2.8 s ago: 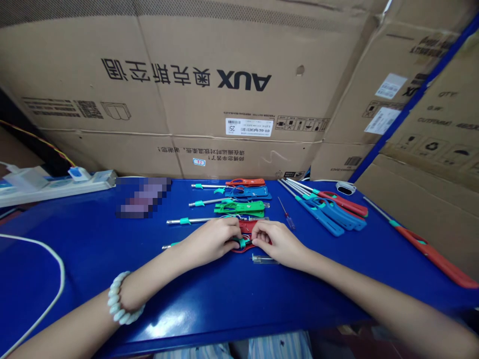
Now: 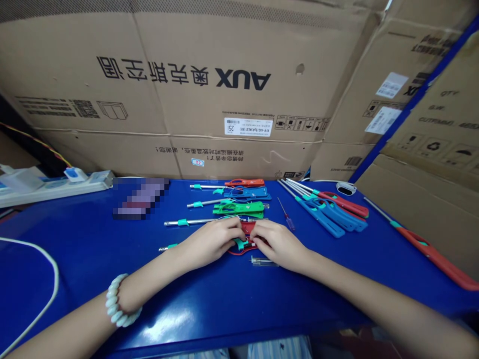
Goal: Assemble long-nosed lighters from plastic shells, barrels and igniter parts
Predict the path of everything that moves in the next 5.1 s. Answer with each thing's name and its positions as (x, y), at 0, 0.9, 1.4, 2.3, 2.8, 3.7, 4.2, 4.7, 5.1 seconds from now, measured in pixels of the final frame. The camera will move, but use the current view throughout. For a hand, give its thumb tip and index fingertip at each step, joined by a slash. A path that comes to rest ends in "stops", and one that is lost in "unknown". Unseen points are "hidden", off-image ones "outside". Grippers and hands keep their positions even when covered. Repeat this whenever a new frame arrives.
left hand: (232, 239)/(244, 243) (235, 237)/(240, 245) (235, 238)/(238, 246) (236, 239)/(238, 246) (235, 238)/(236, 244) (233, 239)/(237, 244) (232, 236)/(240, 243) (231, 239)/(238, 245) (235, 245)/(233, 251)
right hand: (256, 238)/(251, 243) (258, 238)/(250, 246) (254, 237)/(252, 241) (250, 234)/(248, 238) (251, 232)/(250, 237) (252, 245)/(253, 248) (252, 243)/(255, 249) (250, 245)/(255, 252) (250, 251)/(253, 253)

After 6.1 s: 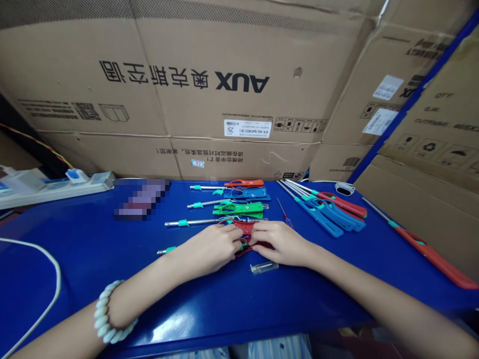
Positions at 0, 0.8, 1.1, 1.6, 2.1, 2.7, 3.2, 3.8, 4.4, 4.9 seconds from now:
clear plastic fuel tank: (264, 267) (265, 262) (266, 255) (270, 229) (276, 221) (281, 218) (274, 221) (260, 228) (258, 233) (253, 228)
left hand: (234, 254)/(233, 253) (238, 243)/(236, 243) (240, 232)/(243, 235) (232, 222)/(235, 227) (254, 225)/(251, 227) (255, 224)/(257, 230) (256, 227)/(250, 230) (250, 227)/(244, 226) stops
right hand: (254, 246)/(254, 249) (265, 273)/(264, 264) (265, 260)/(264, 259) (271, 234)/(269, 236) (279, 224)/(278, 227) (282, 222)/(283, 226) (274, 226)/(273, 229) (256, 236)/(259, 233) (254, 239)/(258, 237) (253, 236)/(253, 235)

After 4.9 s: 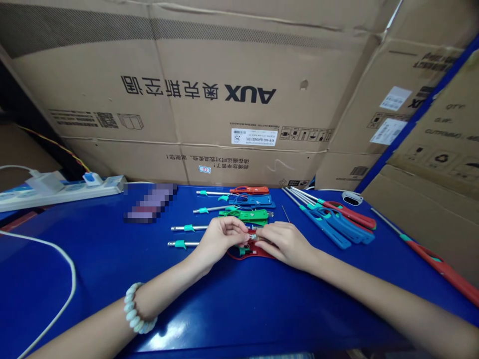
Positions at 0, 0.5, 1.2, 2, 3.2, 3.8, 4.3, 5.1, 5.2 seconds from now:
clear plastic fuel tank: (257, 236) (258, 241) (258, 241) (262, 243) (262, 246) (262, 246) (267, 232) stops
left hand: (255, 238)/(247, 234) (254, 240)/(247, 237) (256, 238)/(252, 238) (255, 243)/(256, 248) (248, 240)/(255, 243) (249, 240)/(256, 243) (245, 225)/(247, 223) (246, 235)/(250, 241) (249, 232)/(251, 239)
right hand: (257, 244)/(258, 243) (257, 246)/(259, 247) (255, 246)/(254, 246) (258, 250)/(262, 257) (255, 250)/(266, 262) (255, 253)/(264, 264) (262, 234)/(267, 241) stops

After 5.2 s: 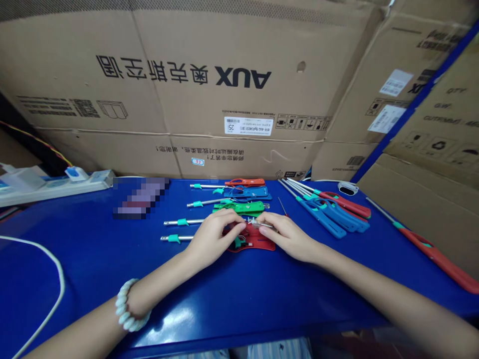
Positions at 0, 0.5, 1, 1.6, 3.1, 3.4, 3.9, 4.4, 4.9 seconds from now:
clear plastic fuel tank: (260, 224) (261, 232) (259, 234) (258, 235) (255, 236) stops
left hand: (244, 224)/(246, 232) (239, 230)/(243, 236) (242, 233)/(244, 239) (243, 232)/(245, 239) (244, 236)/(244, 240) (239, 236)/(242, 241) stops

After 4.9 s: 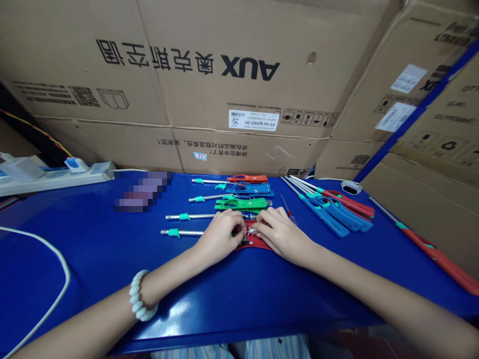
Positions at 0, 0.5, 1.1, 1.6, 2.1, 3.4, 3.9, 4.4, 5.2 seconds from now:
left hand: (240, 231)/(244, 238) (240, 231)/(245, 239) (240, 231)/(244, 239) (241, 231)/(245, 237) (246, 245)/(246, 233) stops

